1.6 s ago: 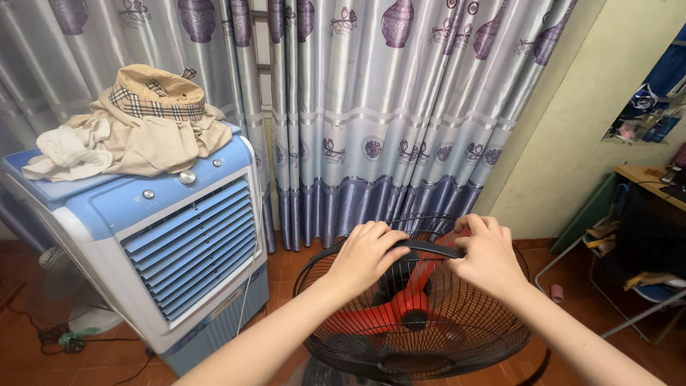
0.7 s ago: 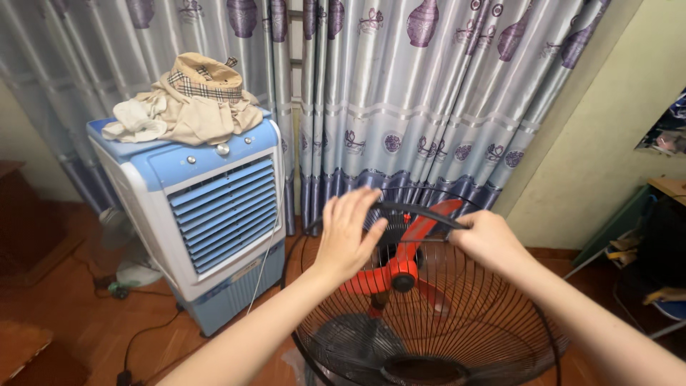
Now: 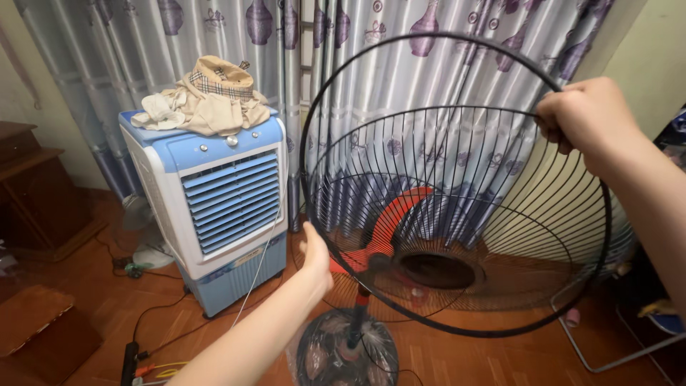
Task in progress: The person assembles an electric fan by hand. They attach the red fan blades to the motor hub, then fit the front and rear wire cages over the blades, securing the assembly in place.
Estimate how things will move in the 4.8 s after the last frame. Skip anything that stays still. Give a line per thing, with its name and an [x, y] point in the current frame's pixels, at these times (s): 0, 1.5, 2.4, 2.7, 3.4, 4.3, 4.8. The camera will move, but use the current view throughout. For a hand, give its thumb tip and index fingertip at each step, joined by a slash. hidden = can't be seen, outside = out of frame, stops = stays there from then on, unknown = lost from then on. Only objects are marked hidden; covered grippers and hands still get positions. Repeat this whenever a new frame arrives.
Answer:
black wire front fan cage: [445, 231] [496, 117] [412, 188] [408, 200] [408, 201] [538, 257] [610, 348]
black plastic rim ring: [454, 184] [468, 79] [372, 243] [371, 259] [378, 252] [489, 288] [553, 358]
left hand: [303, 220]/[306, 236] [314, 110]/[349, 136] [267, 137]/[282, 128] [267, 166]/[282, 153] [274, 153]/[286, 149] [411, 170]/[412, 177] [497, 234]/[496, 241]
right hand: [546, 113]/[542, 128] outside [585, 230]/[580, 233] [567, 259]/[566, 253] [581, 245]/[579, 258] outside outside

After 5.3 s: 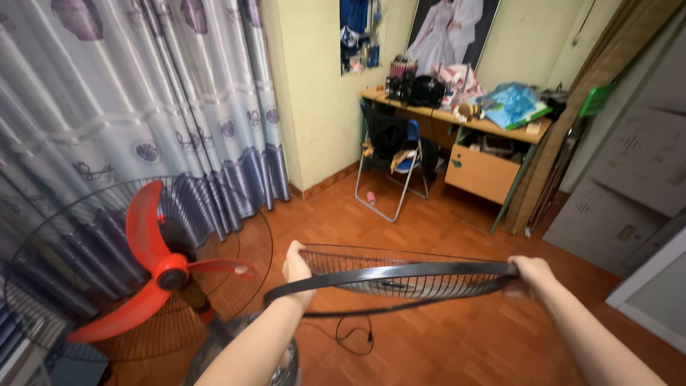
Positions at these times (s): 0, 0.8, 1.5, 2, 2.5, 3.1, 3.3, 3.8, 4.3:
black wire front fan cage: [399, 276] [377, 317] [370, 331] [361, 307] [352, 304] [343, 325] [342, 332] stops
black plastic rim ring: [390, 288] [370, 324] [364, 345] [357, 310] [347, 310] [345, 323] stops
left hand: [298, 243]/[308, 250] [287, 297]/[299, 300] [277, 316]/[309, 340] [278, 310]/[290, 313] [301, 306]/[302, 310] [289, 345]/[293, 347] [286, 347]/[289, 349] [287, 333]/[291, 338] [284, 342]/[285, 345]
right hand: [510, 259]/[507, 269] [481, 300]/[483, 304] [464, 322]/[463, 324] [434, 299]/[434, 302] [411, 299]/[419, 301] [405, 324]/[409, 321] [405, 325]/[407, 328] [406, 317]/[412, 325] [422, 318]/[428, 327]

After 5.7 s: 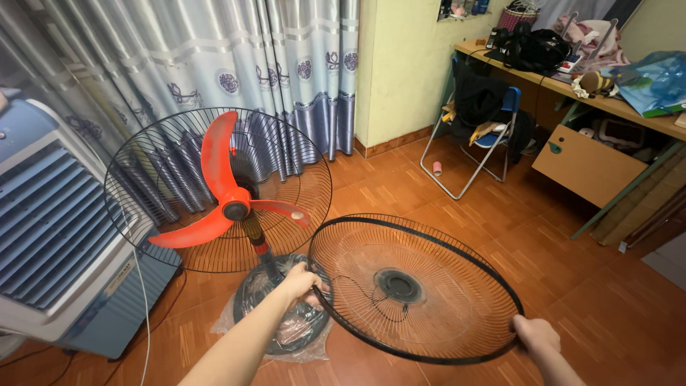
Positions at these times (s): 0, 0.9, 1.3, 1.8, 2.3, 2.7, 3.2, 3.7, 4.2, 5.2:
black wire front fan cage: [402, 286] [411, 258] [415, 250] [417, 248] [417, 250] [413, 252] [408, 262] [399, 267] [391, 262] [390, 273]
black plastic rim ring: [415, 288] [422, 262] [424, 255] [426, 253] [425, 256] [422, 263] [418, 271] [411, 279] [404, 273] [401, 286]
left hand: [318, 286]/[315, 270] [317, 252]/[319, 237] [310, 253]/[312, 240] [309, 250]/[313, 237] [306, 257]/[309, 243] [301, 261]/[303, 243] [289, 251]/[295, 245] [281, 256]/[288, 247] [275, 234]/[279, 234] [275, 239]/[275, 246]
right hand: [515, 325]/[518, 338] [527, 297]/[532, 308] [539, 255]/[546, 269] [551, 246]/[557, 254] [549, 242]/[557, 248] [541, 239]/[553, 241] [535, 235]/[548, 246] [526, 250]/[534, 253] [513, 233]/[524, 234] [510, 235]/[522, 244]

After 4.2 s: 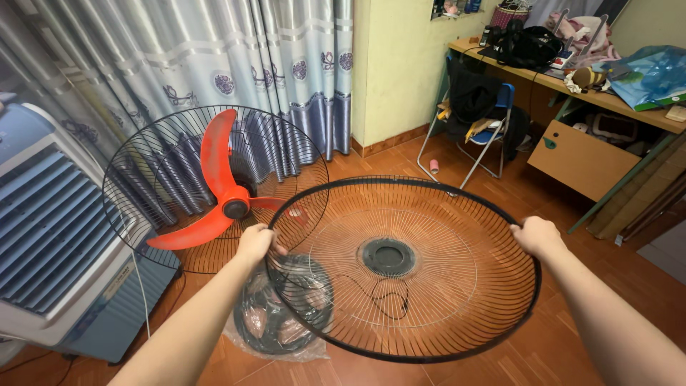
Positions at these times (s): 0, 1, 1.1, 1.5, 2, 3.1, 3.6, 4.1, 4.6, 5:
black plastic rim ring: [403, 269] [400, 282] [399, 281] [401, 276] [407, 283] [396, 277] [394, 278] [402, 278] [404, 267] [397, 264]
left hand: [274, 234]/[279, 233] [275, 238]/[275, 245] [275, 235]/[272, 240] [274, 233]/[270, 238] [276, 240]/[273, 240] [265, 227]/[263, 224] [264, 219]/[262, 220] [275, 218]/[267, 223] [279, 208]/[275, 214] [279, 193]/[279, 201]
right hand: [511, 226]/[522, 227] [507, 228]/[519, 237] [507, 229]/[518, 237] [510, 219]/[520, 227] [512, 215]/[523, 224] [505, 206]/[516, 214] [500, 201]/[510, 209] [503, 197]/[512, 203] [503, 184]/[512, 192] [493, 175]/[502, 179]

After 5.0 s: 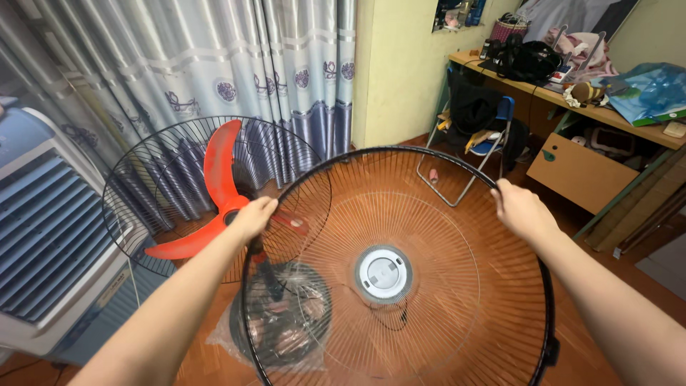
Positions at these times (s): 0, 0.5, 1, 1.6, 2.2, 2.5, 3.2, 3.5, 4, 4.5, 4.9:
black wire front fan cage: [384, 273] [377, 267] [366, 272] [340, 278] [309, 283] [307, 281] [308, 271] [308, 272] [306, 272] [309, 272] [310, 267]
black plastic rim ring: [397, 279] [387, 272] [374, 275] [347, 279] [319, 283] [317, 281] [319, 272] [317, 274] [314, 274] [317, 273] [317, 267]
left hand: [278, 204]/[277, 211] [271, 193]/[270, 206] [259, 197]/[258, 206] [217, 204]/[223, 211] [174, 220]/[176, 232] [174, 213]/[173, 226] [179, 195]/[168, 210] [178, 200]/[174, 209] [179, 198]/[167, 213] [184, 228]/[177, 231] [189, 254]/[185, 252]
right hand: [493, 190]/[502, 194] [488, 187]/[496, 192] [473, 187]/[481, 190] [436, 185]/[446, 186] [393, 178]/[403, 179] [395, 178]/[405, 177] [399, 170]/[409, 171] [397, 173]/[408, 173] [395, 177]/[408, 177] [399, 177]/[412, 181] [400, 185]/[408, 181]

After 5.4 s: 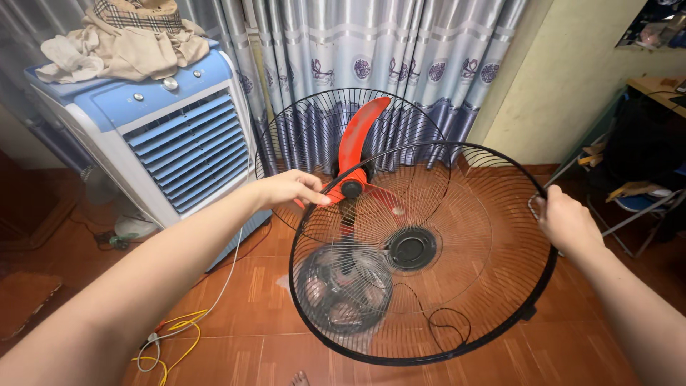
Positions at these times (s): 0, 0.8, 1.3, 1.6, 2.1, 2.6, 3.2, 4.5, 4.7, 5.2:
black wire front fan cage: [414, 249] [406, 251] [397, 240] [406, 249] [393, 261] [389, 261] [386, 249] [390, 263] [390, 262] [391, 252]
black plastic rim ring: [423, 252] [410, 256] [405, 244] [412, 254] [398, 267] [393, 268] [390, 254] [396, 269] [395, 269] [398, 259]
left hand: [328, 201]/[316, 203] [323, 187]/[308, 193] [329, 184]/[331, 170] [335, 197]/[338, 185] [335, 199]/[331, 191] [333, 178]/[329, 174] [334, 172]/[341, 164] [324, 195]/[327, 178] [329, 194]/[323, 177] [308, 194]/[313, 183]
right hand: [538, 200]/[552, 205] [529, 199]/[542, 201] [501, 188]/[509, 186] [500, 189]/[504, 183] [497, 210]/[489, 190] [497, 200]/[491, 179] [494, 199]/[489, 173] [477, 197]/[480, 187] [473, 193]/[484, 188] [465, 198]/[467, 187]

